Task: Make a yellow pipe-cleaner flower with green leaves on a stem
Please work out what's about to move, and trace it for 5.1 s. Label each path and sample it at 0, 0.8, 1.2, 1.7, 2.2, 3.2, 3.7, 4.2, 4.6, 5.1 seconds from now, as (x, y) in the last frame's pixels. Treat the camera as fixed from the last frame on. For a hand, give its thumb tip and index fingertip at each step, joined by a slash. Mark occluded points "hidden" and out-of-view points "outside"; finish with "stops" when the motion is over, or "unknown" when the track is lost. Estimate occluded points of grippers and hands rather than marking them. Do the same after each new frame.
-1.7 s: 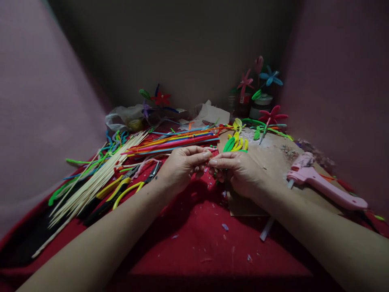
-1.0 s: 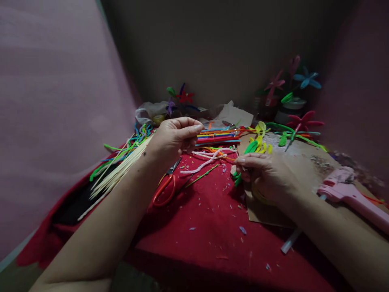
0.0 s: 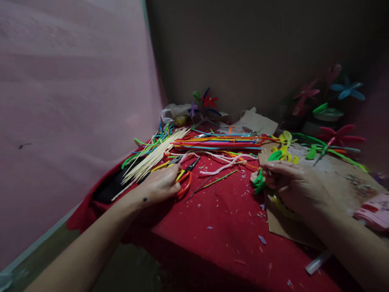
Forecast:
scissors with yellow and red handles: (184, 177) (180, 178) (182, 173) (185, 173) (186, 176) (199, 183) stops
left hand: (178, 184)/(182, 177) (186, 178)/(190, 184) (188, 172)/(190, 181) (192, 170)/(193, 177) (193, 174)/(189, 187) (205, 161)/(202, 166) (208, 161)/(205, 165) (249, 157)/(243, 164) (263, 172)/(257, 169) (257, 172)/(252, 171)
right hand: (266, 165)/(266, 167) (267, 164)/(270, 168) (268, 164)/(270, 168) (267, 164)/(268, 168) (267, 164)/(266, 167) (265, 164)/(266, 169) (263, 164)/(265, 170) (259, 167)/(261, 172) (258, 169)/(258, 177) (253, 174)/(250, 179)

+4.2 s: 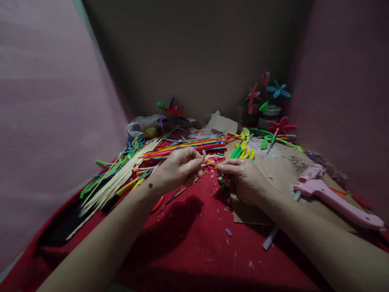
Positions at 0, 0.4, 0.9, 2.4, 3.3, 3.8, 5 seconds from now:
small pink pipe-cleaner piece: (216, 169) (217, 169) (215, 171) (215, 178) (215, 177) (215, 174) (209, 179)
left hand: (206, 161)/(202, 168) (219, 172)/(217, 169) (216, 173)/(214, 173) (211, 179)/(210, 181) (215, 179)/(217, 175) (215, 176)/(218, 171) (212, 175)/(208, 178)
right hand: (217, 167)/(219, 172) (215, 169)/(218, 177) (213, 175)/(213, 180) (214, 176)/(217, 182) (213, 176)/(214, 179) (212, 179)/(214, 185) (209, 181)/(215, 188)

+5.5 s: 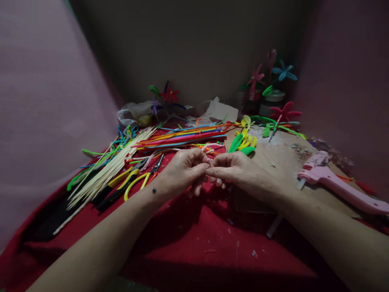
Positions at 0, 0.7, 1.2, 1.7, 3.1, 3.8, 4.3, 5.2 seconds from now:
left hand: (213, 168)/(210, 169) (211, 167)/(208, 166) (213, 164)/(208, 165) (208, 161)/(211, 152) (209, 167)/(209, 170) (211, 167)/(210, 173) (214, 164)/(207, 165) (212, 161)/(206, 164)
right hand: (205, 171)/(211, 178) (208, 172)/(207, 177) (212, 169)/(209, 178) (212, 166)/(215, 172) (209, 169)/(212, 172) (209, 170)/(217, 175) (216, 167)/(210, 173) (208, 166)/(209, 172)

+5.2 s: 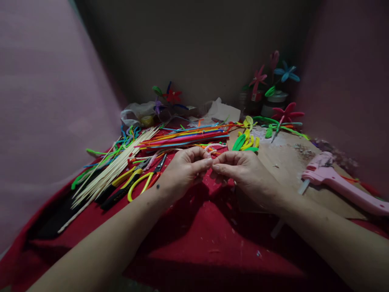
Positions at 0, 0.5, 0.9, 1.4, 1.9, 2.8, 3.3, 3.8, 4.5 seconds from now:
left hand: (216, 161)/(210, 164) (216, 164)/(211, 166) (215, 158)/(212, 161) (213, 165)/(217, 163) (213, 168)/(214, 169) (221, 169)/(218, 152) (209, 170)/(202, 175) (216, 166)/(214, 168) (207, 159)/(207, 166)
right hand: (212, 166)/(213, 172) (210, 171)/(214, 176) (214, 168)/(216, 173) (220, 169)/(221, 169) (216, 172)/(221, 173) (219, 162)/(219, 168) (220, 170)/(219, 178) (219, 169)/(220, 173) (218, 164)/(218, 155)

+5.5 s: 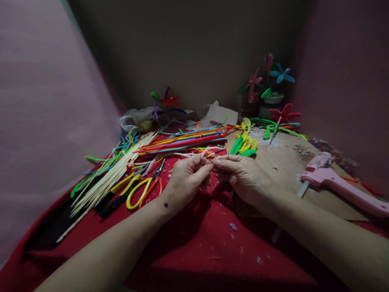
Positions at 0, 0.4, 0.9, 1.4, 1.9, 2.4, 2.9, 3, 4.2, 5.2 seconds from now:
long pale pink pipe cleaner: (204, 154) (204, 154) (204, 154) (204, 154) (204, 154) (204, 154) (201, 157) (209, 158) (171, 148) (177, 153)
thin green stem stick: hidden (195, 175) (198, 172) (193, 175) (194, 172) (195, 184) stops
left hand: (216, 167)/(213, 173) (201, 164)/(199, 167) (201, 173)/(195, 178) (205, 162)/(198, 170) (204, 164)/(198, 171) (185, 178)/(177, 181) (179, 174)/(184, 172) (184, 176)/(189, 171) (194, 162)/(199, 160) (194, 167)/(205, 149)
right hand: (214, 161)/(215, 164) (221, 153)/(221, 154) (220, 154)/(221, 155) (216, 159)/(218, 162) (216, 162)/(217, 163) (215, 162)/(218, 164) (215, 161)/(218, 163) (216, 162)/(217, 164) (213, 163)/(212, 163) (214, 161)/(217, 164)

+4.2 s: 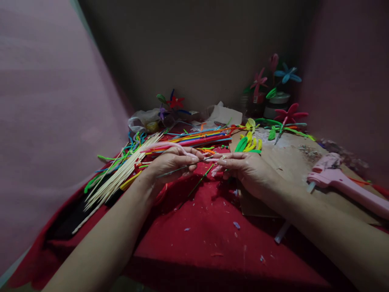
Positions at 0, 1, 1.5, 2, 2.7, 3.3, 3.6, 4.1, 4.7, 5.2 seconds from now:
small pink pipe-cleaner piece: (217, 168) (220, 165) (220, 164) (225, 156) (227, 157) (226, 154) (227, 153) (223, 155) stops
long pale pink pipe cleaner: (177, 147) (182, 152) (192, 137) (191, 143) (198, 120) (204, 138) (200, 154) (164, 150) stops
thin dark wire: (175, 170) (179, 171) (170, 173) hidden hidden hidden hidden (220, 148) (221, 151) (220, 154)
left hand: (199, 161)/(203, 160) (199, 166)/(209, 149) (189, 148)/(193, 141) (191, 152)/(211, 143) (172, 146)/(177, 134) (191, 145)/(187, 150) (193, 150)/(190, 138) (225, 154)/(225, 157) (223, 159)/(218, 160) (222, 160)/(219, 161)
right hand: (217, 162)/(215, 162) (217, 160)/(221, 164) (222, 158)/(227, 159) (228, 150)/(230, 151) (229, 151)/(231, 152) (227, 147)/(230, 150) (229, 147)/(232, 150) (226, 148)/(225, 152) stops

